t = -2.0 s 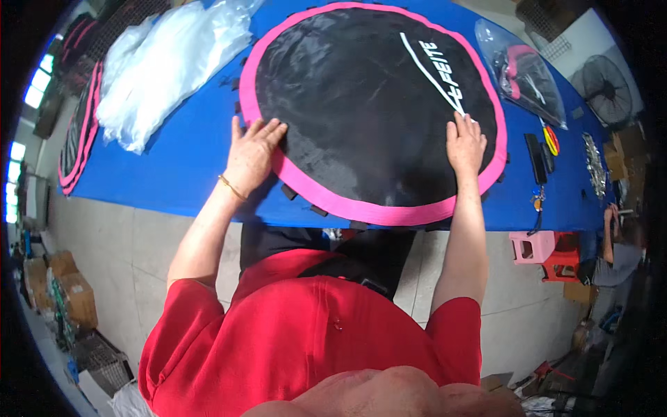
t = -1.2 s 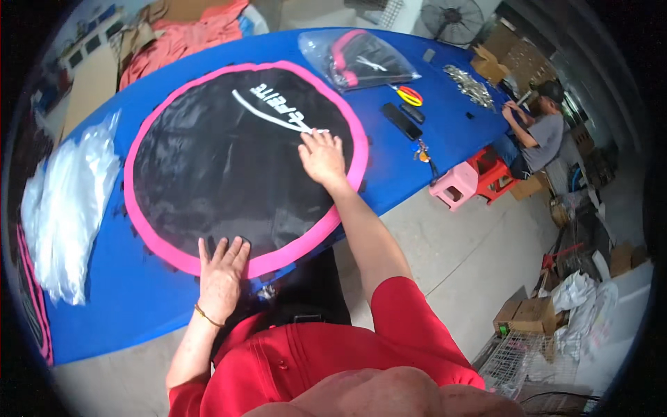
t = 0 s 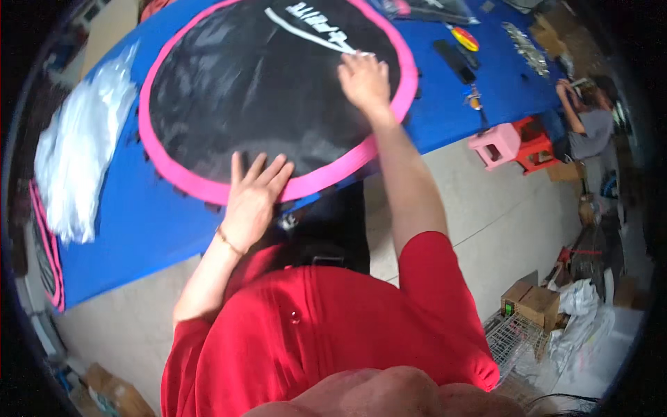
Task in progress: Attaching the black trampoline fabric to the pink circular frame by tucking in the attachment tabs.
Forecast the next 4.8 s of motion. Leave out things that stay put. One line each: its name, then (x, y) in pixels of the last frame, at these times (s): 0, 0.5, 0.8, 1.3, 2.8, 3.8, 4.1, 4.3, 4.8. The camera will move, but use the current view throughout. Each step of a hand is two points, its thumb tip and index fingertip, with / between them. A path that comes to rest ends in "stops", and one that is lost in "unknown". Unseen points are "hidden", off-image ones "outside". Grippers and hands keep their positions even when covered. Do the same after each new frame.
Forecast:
small black wiping pad: (285, 163) (313, 152) (297, 158) (302, 158) (313, 153) (297, 163) (325, 149) (310, 157) (324, 151)
left hand: (270, 191)/(286, 163) (296, 178)/(316, 152) (276, 185)/(299, 159) (284, 187)/(307, 160) (296, 177)/(316, 155) (282, 193)/(300, 164) (309, 174)/(328, 150) (294, 187)/(312, 159) (304, 178)/(326, 152)

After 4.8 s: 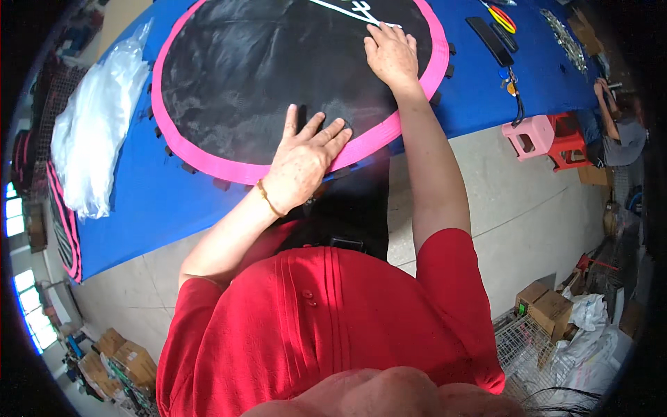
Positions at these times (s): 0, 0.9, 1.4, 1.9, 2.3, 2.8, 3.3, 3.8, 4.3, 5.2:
small black wiping pad: (344, 127) (334, 130) (325, 127) (337, 115) (366, 105) (338, 128) (293, 144) (306, 140) (218, 143) (229, 145)
left hand: (321, 155)/(345, 129) (313, 158)/(338, 131) (300, 155)/(330, 127) (316, 144)/(342, 117) (343, 133)/(369, 110) (316, 157)/(342, 130) (269, 176)/(296, 145) (291, 170)/(306, 141) (211, 176)/(221, 142) (223, 178)/(234, 144)
right hand: (367, 39)/(371, 25) (365, 39)/(367, 26) (365, 41)/(367, 27) (366, 41)/(369, 28) (368, 41)/(370, 28) (369, 41)/(370, 28) (369, 42)/(371, 28) (372, 41)/(374, 28) (373, 42)/(376, 30) (376, 49)/(380, 36)

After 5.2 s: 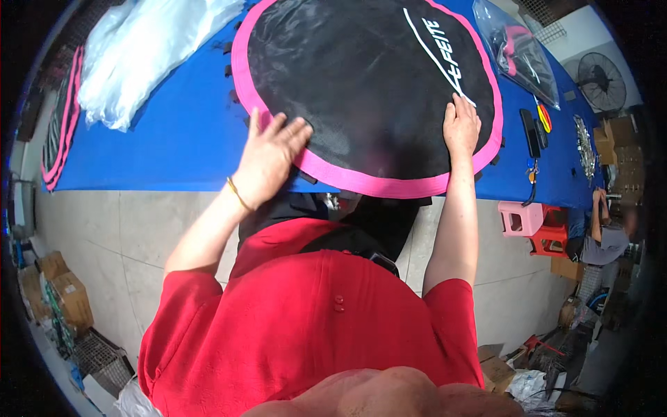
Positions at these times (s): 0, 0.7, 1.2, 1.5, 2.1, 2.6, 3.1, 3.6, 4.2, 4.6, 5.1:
small black wiping pad: (302, 124) (343, 150) (313, 125) (323, 130) (327, 139) (335, 145) (332, 121) (320, 120) (340, 134) (320, 132) (330, 113)
left hand: (281, 152)/(307, 126) (322, 173)/(345, 150) (302, 153)/(319, 129) (308, 158)/(328, 134) (313, 165)/(329, 141) (316, 170)/(336, 144) (318, 149)/(335, 125) (307, 145)/(323, 120) (327, 159)/(344, 137) (301, 159)/(325, 135) (311, 136)/(335, 113)

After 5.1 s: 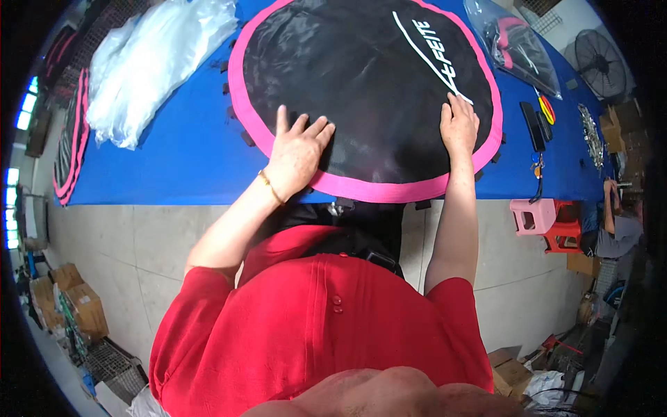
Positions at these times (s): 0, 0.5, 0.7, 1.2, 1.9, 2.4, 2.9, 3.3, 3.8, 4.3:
small black wiping pad: (326, 123) (315, 104) (299, 102) (316, 138) (339, 149) (344, 150) (331, 146) (321, 143) (359, 166) (316, 133)
left hand: (309, 147)/(331, 122) (295, 129)/(320, 103) (284, 126)/(303, 102) (298, 163)/(317, 137) (319, 172)/(339, 147) (329, 176)/(347, 152) (318, 174)/(337, 149) (304, 171)/(325, 146) (341, 189)/(360, 166) (300, 166)/(319, 135)

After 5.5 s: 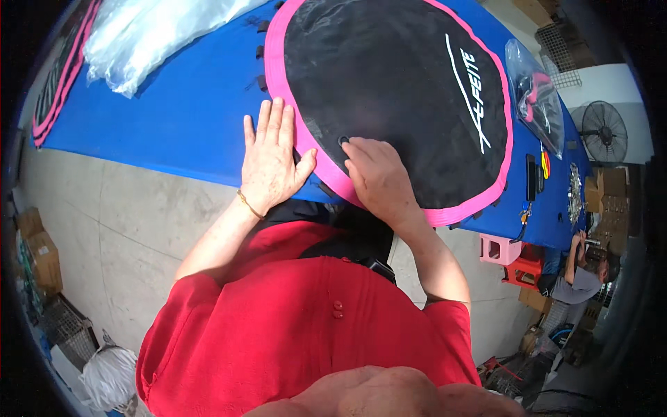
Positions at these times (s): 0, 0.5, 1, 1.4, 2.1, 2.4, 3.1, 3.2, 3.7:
small black wiping pad: (344, 142) (307, 104) (299, 78) (321, 91) (386, 73) (334, 72) (300, 24) (294, 35) (329, 35)
right hand: (351, 165)/(348, 142) (318, 131)/(311, 109) (313, 103)/(302, 82) (333, 113)/(325, 94) (398, 97)/(387, 73) (350, 98)/(338, 74) (305, 40)/(299, 27) (303, 50)/(296, 37) (330, 52)/(327, 38)

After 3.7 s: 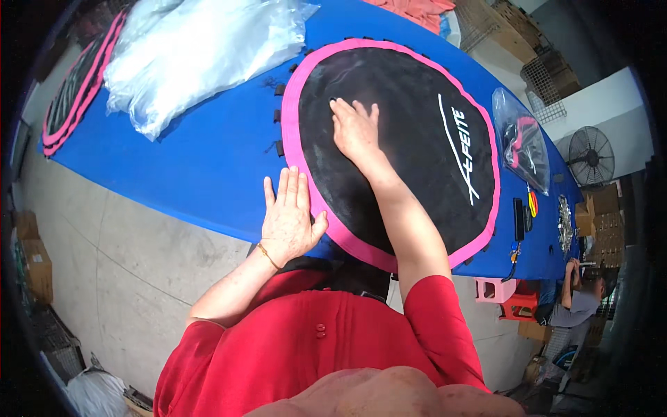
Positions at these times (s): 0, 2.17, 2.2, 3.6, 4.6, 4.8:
small black wiping pad: (333, 102) (314, 137) (316, 131) (302, 109) (308, 157) (303, 130)
right hand: (334, 119)/(332, 104) (320, 155)/(315, 142) (322, 148)/(318, 134) (307, 125)/(304, 113) (318, 176)/(308, 161) (313, 151)/(304, 135)

